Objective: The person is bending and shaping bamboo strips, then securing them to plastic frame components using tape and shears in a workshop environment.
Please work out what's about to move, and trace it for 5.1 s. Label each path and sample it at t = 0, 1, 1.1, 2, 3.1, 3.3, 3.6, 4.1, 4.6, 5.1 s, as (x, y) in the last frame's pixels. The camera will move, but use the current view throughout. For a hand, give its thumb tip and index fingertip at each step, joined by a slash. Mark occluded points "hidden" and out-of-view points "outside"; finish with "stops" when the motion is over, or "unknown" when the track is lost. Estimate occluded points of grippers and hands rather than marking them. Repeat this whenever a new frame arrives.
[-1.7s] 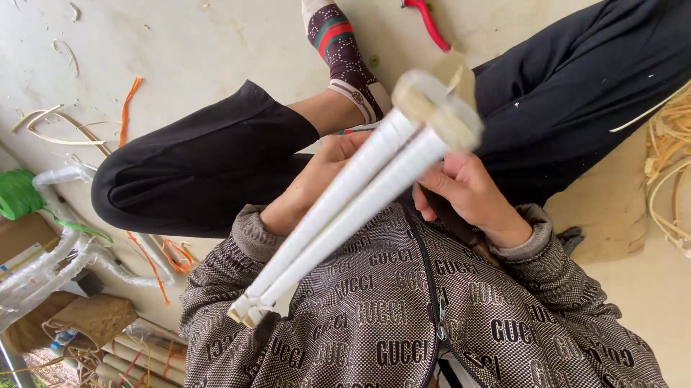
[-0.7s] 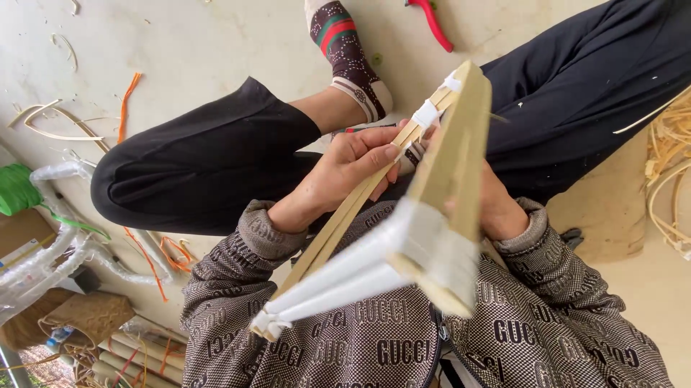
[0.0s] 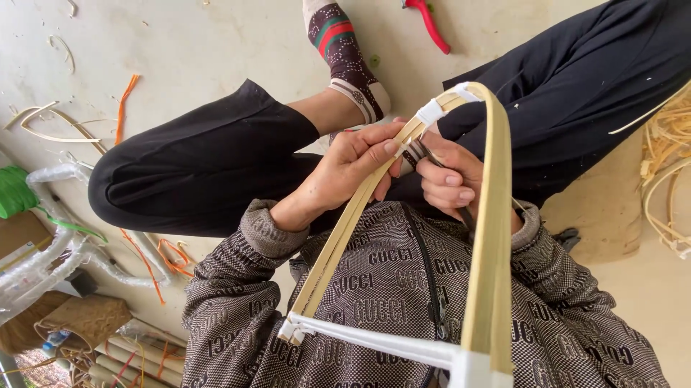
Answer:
arched bamboo frame with white crossbar: (416, 232) (372, 251) (377, 257) (370, 255) (367, 152) (389, 54) (322, 34) outside outside hidden
knife with wooden handle: (445, 178) (406, 180) (409, 178) (404, 178) hidden hidden hidden hidden hidden hidden
left hand: (394, 143)/(415, 125) (377, 173)/(392, 173) (376, 177)/(391, 174) (371, 182)/(386, 172) (362, 164)/(370, 169) (355, 141)/(366, 139) unknown
right hand: (439, 153)/(405, 129) (394, 186)/(392, 161) (394, 187)/(389, 166) (394, 185)/(388, 172) (396, 195)/(400, 155) (398, 188)/(391, 138) (361, 138)/(323, 110) (326, 120)/(279, 52) outside outside

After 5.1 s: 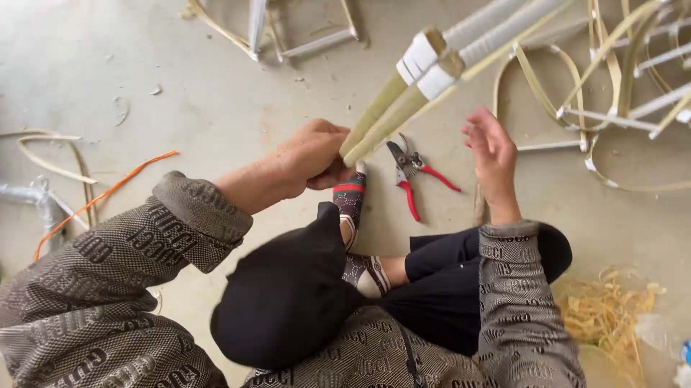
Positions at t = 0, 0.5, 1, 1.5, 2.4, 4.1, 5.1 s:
arched bamboo frame with white crossbar: (432, 75) (424, 156) (430, 164) (331, 137) (349, 210) hidden hidden
arched bamboo frame with white crossbar: (313, 22) (313, 22) (313, 22) (313, 22) (313, 22) (303, 34) (405, 144)
red-handled pruning shears: (412, 172) (412, 172) (412, 172) (413, 184) (462, 169) (345, 174) (345, 174)
left hand: (359, 135)/(366, 156) (385, 154)/(418, 164) (397, 168)/(413, 181) (330, 76)/(340, 55) (389, 159)/(404, 153) (301, 72)/(311, 37) (348, 142)/(343, 100)
right hand: (475, 129)/(478, 108) (436, 162)/(431, 158) (433, 168)/(428, 163) (395, 215)/(423, 173) (442, 180)/(454, 151) (332, 346)/(323, 340) (417, 155)/(413, 154)

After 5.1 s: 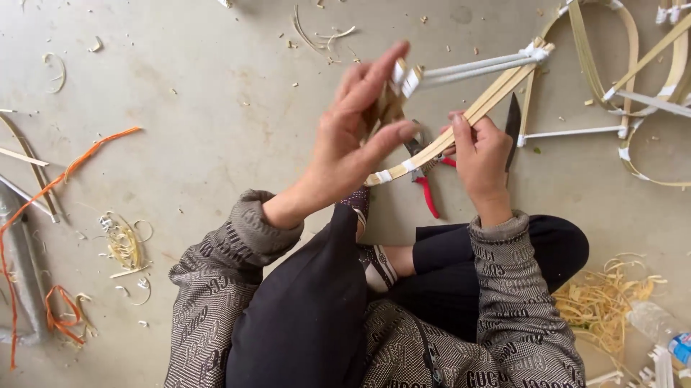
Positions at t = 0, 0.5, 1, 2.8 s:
arched bamboo frame with white crossbar: (448, 108) (335, 153) (356, 208) (373, 225)
red-handled pruning shears: (422, 170) (425, 162) (602, 157) (480, 155)
left hand: (398, 113)/(393, 57) (356, 61)/(372, 44) (413, 130)/(435, 120) (425, 139)/(445, 126)
right hand: (454, 119)/(446, 118) (417, 191)/(447, 148) (544, 130)/(554, 121) (532, 153)/(538, 128)

